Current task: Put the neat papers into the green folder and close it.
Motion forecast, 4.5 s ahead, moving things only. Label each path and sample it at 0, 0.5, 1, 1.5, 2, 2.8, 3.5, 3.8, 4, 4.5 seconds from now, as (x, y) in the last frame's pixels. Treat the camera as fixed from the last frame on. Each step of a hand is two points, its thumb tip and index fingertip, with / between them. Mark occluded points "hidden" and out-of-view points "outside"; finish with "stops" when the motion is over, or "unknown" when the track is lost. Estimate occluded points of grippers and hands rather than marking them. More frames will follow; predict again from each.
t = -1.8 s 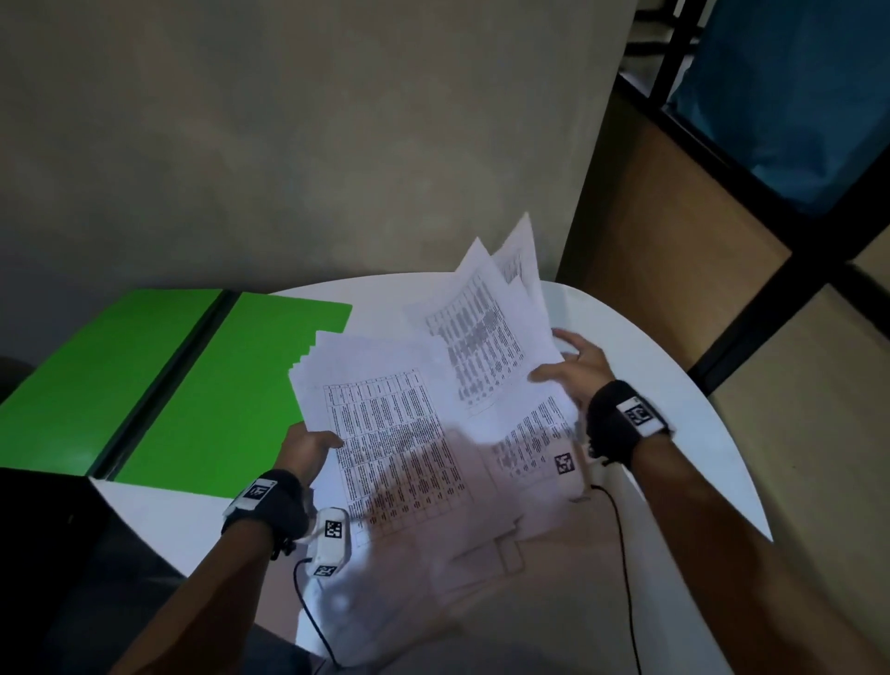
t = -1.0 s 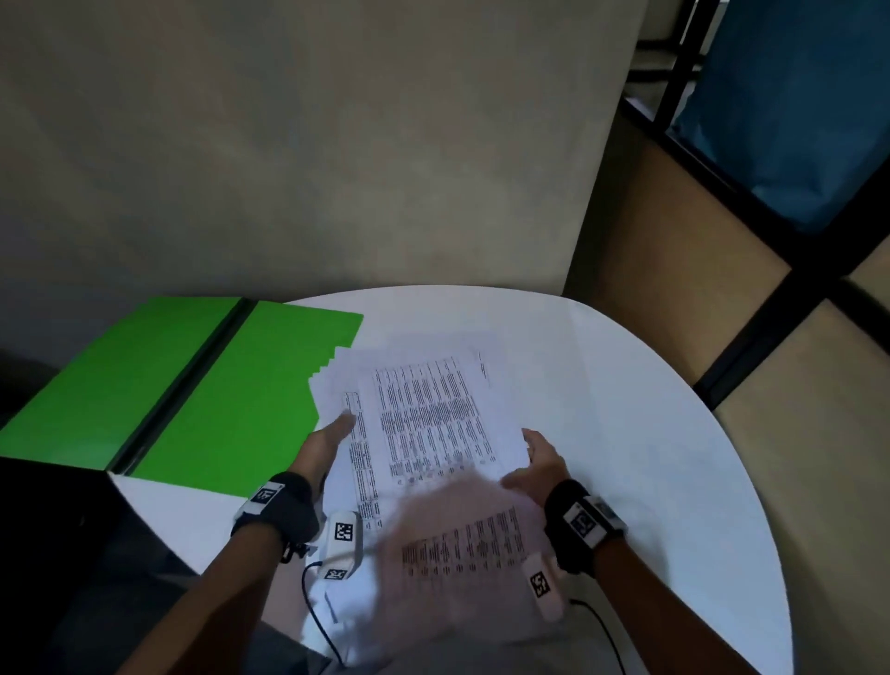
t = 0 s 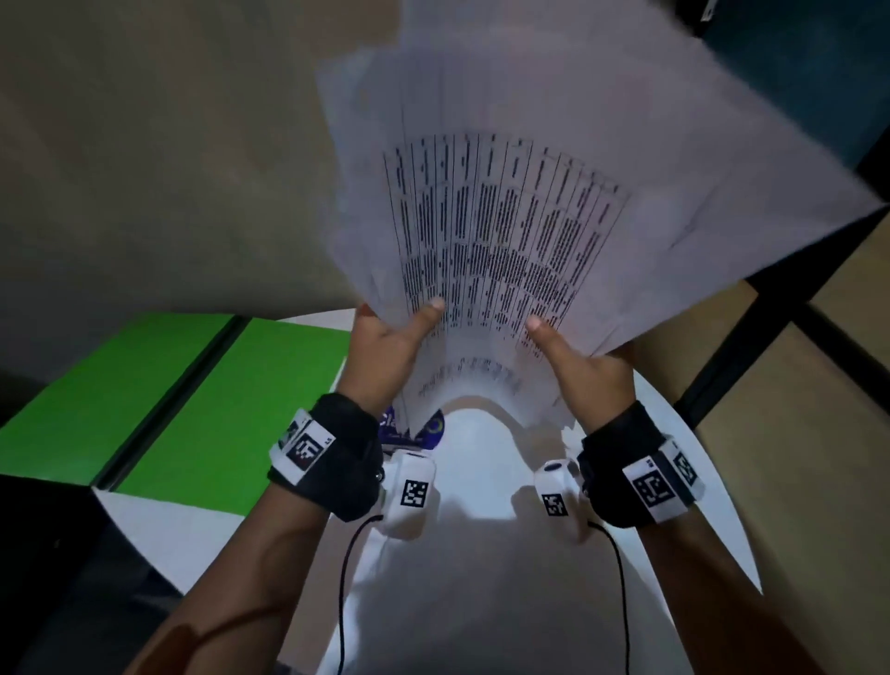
stack of printed white papers: (494, 264) (482, 374) (483, 374) (493, 369) (485, 397) (490, 424) (491, 430) (493, 432) (492, 431) (496, 414)
left hand: (437, 302)/(430, 281) (445, 340)/(438, 315) (430, 253)/(418, 301) (477, 335)/(443, 325) (396, 372)/(386, 341) (400, 386)/(400, 388) (379, 357)/(374, 407) (379, 368)/(393, 388) (402, 376)/(399, 402) (420, 380)/(415, 377)
right hand: (534, 324)/(542, 323) (515, 386)/(531, 352) (507, 406)/(519, 380) (530, 388)/(535, 380) (614, 369)/(623, 346) (576, 439)/(589, 423) (621, 406)/(602, 404) (614, 406)/(599, 406) (591, 418)/(589, 416) (567, 427)/(585, 413)

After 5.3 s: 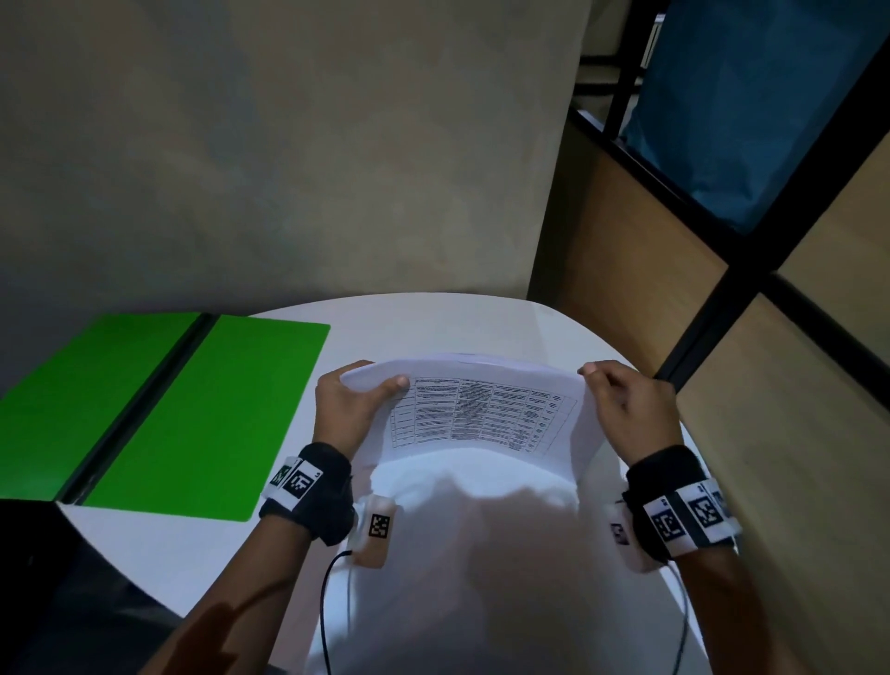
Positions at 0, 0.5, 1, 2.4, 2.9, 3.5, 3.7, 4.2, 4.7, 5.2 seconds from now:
stack of printed white papers: (476, 408) (490, 379) (502, 330) (474, 371) (320, 394) (215, 381) (209, 388) (198, 388) (209, 389) hidden
green folder with black spine: (142, 406) (142, 406) (142, 406) (142, 406) (142, 406) (142, 406) (142, 406) (118, 400) (90, 391) (219, 411)
left hand: (408, 378)/(398, 378) (452, 318)/(416, 257) (447, 352)/(443, 352) (429, 439)/(422, 456) (266, 436)/(262, 452) (90, 409)/(88, 421) (20, 429)/(9, 425) outside (20, 354)/(31, 338) (210, 471)/(214, 418)
right hand: (588, 362)/(581, 371) (549, 359)/(550, 374) (560, 361)/(553, 354) (498, 447)/(507, 458) (344, 447)/(349, 440) (229, 428)/(255, 422) (228, 435)/(242, 429) (223, 440)/(243, 444) (228, 434)/(276, 427) (264, 421)/(260, 445)

